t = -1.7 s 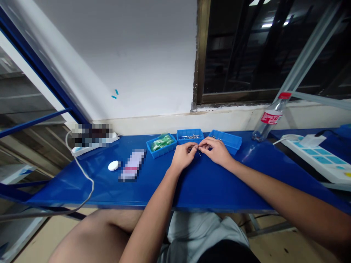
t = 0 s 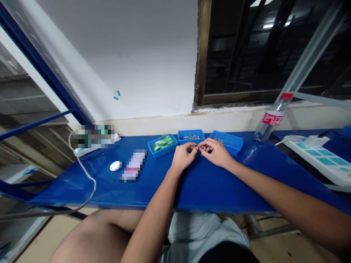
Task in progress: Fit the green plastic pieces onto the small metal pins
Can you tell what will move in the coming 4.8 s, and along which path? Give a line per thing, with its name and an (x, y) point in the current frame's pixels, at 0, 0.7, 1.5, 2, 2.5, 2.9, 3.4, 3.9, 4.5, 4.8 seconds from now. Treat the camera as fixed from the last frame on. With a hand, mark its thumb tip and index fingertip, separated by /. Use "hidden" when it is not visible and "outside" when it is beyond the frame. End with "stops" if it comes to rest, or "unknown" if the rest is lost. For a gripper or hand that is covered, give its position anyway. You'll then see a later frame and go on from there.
small metal pin: (198, 148) (198, 148) (203, 140) hidden hidden hidden hidden hidden hidden hidden
left hand: (198, 148)/(199, 146) (195, 151)/(198, 146) (193, 148)/(195, 145) (189, 147)/(191, 145) (191, 147)/(193, 146) (194, 148)/(193, 138) (195, 148)/(197, 144) (193, 144)/(192, 140) (196, 146)/(194, 142) (195, 148)/(193, 139)
right hand: (201, 150)/(199, 148) (199, 151)/(199, 147) (204, 140)/(202, 138) (210, 138)/(207, 136) (200, 154)/(194, 154) (200, 147)/(198, 143) (199, 148)/(200, 145) (201, 148)/(193, 141) (201, 148)/(198, 144) (198, 149)/(197, 148)

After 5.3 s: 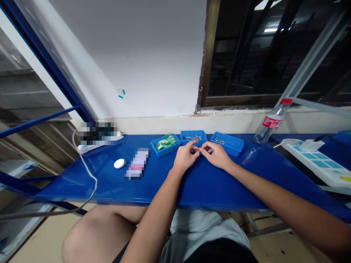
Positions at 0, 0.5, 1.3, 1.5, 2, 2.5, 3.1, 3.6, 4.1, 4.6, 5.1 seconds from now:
small metal pin: (200, 149) (198, 147) (188, 144) (188, 144) (191, 145) (191, 147) (195, 146) (197, 146) stops
left hand: (198, 153)/(200, 142) (198, 145)/(196, 137) (186, 140)/(187, 138) (186, 141)/(188, 138) (188, 142)/(190, 139) (189, 144)/(192, 141) (192, 145)/(194, 144) (198, 149)/(199, 145) (195, 150)/(198, 145) (198, 148)/(200, 147) (197, 150)/(197, 145)
right hand: (200, 150)/(201, 152) (202, 148)/(201, 154) (195, 152)/(191, 151) (193, 159)/(183, 159) (197, 155)/(191, 157) (195, 156)/(193, 156) (199, 147)/(196, 146) (198, 146)/(199, 145) (200, 149)/(198, 144) stops

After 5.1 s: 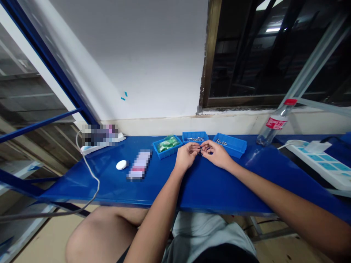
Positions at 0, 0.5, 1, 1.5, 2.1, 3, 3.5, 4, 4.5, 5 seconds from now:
left hand: (199, 151)/(200, 146) (200, 153)/(201, 149) (197, 153)/(198, 143) (202, 151)/(201, 144) (195, 155)/(200, 152) (198, 148)/(198, 141) (201, 150)/(205, 141) (202, 152)/(205, 149) (198, 154)/(202, 144) (203, 150)/(205, 151)
right hand: (202, 152)/(201, 148) (203, 152)/(199, 151) (201, 152)/(201, 148) (207, 147)/(205, 145) (215, 143)/(211, 141) (201, 154)/(198, 148) (201, 153)/(200, 149) (203, 152)/(201, 151) (202, 153)/(202, 150) (205, 151)/(203, 149)

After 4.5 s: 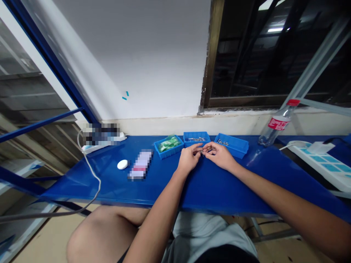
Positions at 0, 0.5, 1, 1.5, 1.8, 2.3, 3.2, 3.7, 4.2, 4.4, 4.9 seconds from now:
left hand: (200, 154)/(204, 144) (205, 150)/(206, 151) (201, 153)/(204, 149) (204, 149)/(202, 144) (204, 149)/(202, 144) (200, 151)/(203, 147) (204, 151)/(206, 146) (197, 155)/(203, 154) (200, 153)/(203, 147) (202, 152)/(204, 148) (201, 153)/(201, 138)
right hand: (203, 153)/(204, 150) (206, 152)/(204, 149) (204, 151)/(205, 149) (206, 149)/(208, 146) (206, 150)/(204, 148) (205, 150)/(202, 149) (210, 147)/(205, 145) (213, 145)/(209, 141) (206, 151)/(204, 150) (205, 151)/(204, 150) (205, 154)/(203, 152)

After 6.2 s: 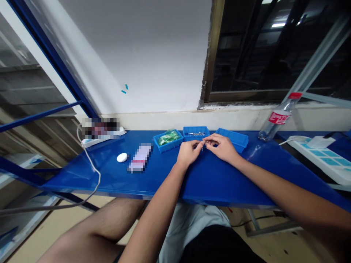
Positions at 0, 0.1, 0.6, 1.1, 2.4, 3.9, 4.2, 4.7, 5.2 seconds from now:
small metal pin: hidden hidden hidden hidden hidden (205, 159) (201, 154) (197, 144) (203, 140)
left hand: (204, 143)/(205, 145) (205, 144)/(205, 144) (201, 145)/(203, 142) (203, 142)/(202, 137) (196, 148)/(204, 142) (187, 145)/(188, 142) (186, 154)/(188, 146) (189, 148)/(193, 142) (201, 141)/(206, 137)
right hand: (206, 144)/(203, 142) (206, 144)/(203, 141) (203, 143)/(205, 141) (206, 142)/(207, 137) (206, 150)/(201, 147) (202, 155)/(204, 151) (200, 156)/(201, 157) (201, 146)/(199, 145) (205, 141)/(205, 139)

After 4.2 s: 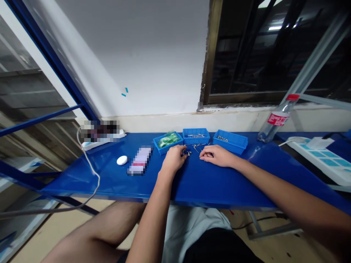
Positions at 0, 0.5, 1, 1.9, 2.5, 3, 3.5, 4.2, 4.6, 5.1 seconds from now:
small metal pin: (201, 156) (196, 146) (202, 143) (203, 143) (205, 144) (202, 145) (204, 145) (203, 145) (204, 143) (217, 136)
left hand: (186, 156)/(188, 148) (189, 150)/(193, 144) (201, 143)/(205, 139) (201, 147)/(205, 143) (204, 144)/(204, 145) (201, 147)/(204, 144) (203, 144)/(203, 144) (201, 147)/(204, 142) stops
right hand: (200, 158)/(200, 159) (200, 148)/(199, 147) (204, 144)/(205, 141) (204, 144)/(205, 142) (205, 146)/(204, 144) (204, 145)/(205, 141) (205, 146)/(203, 144) (204, 145)/(205, 143) (205, 145)/(206, 141) (218, 137)/(216, 133)

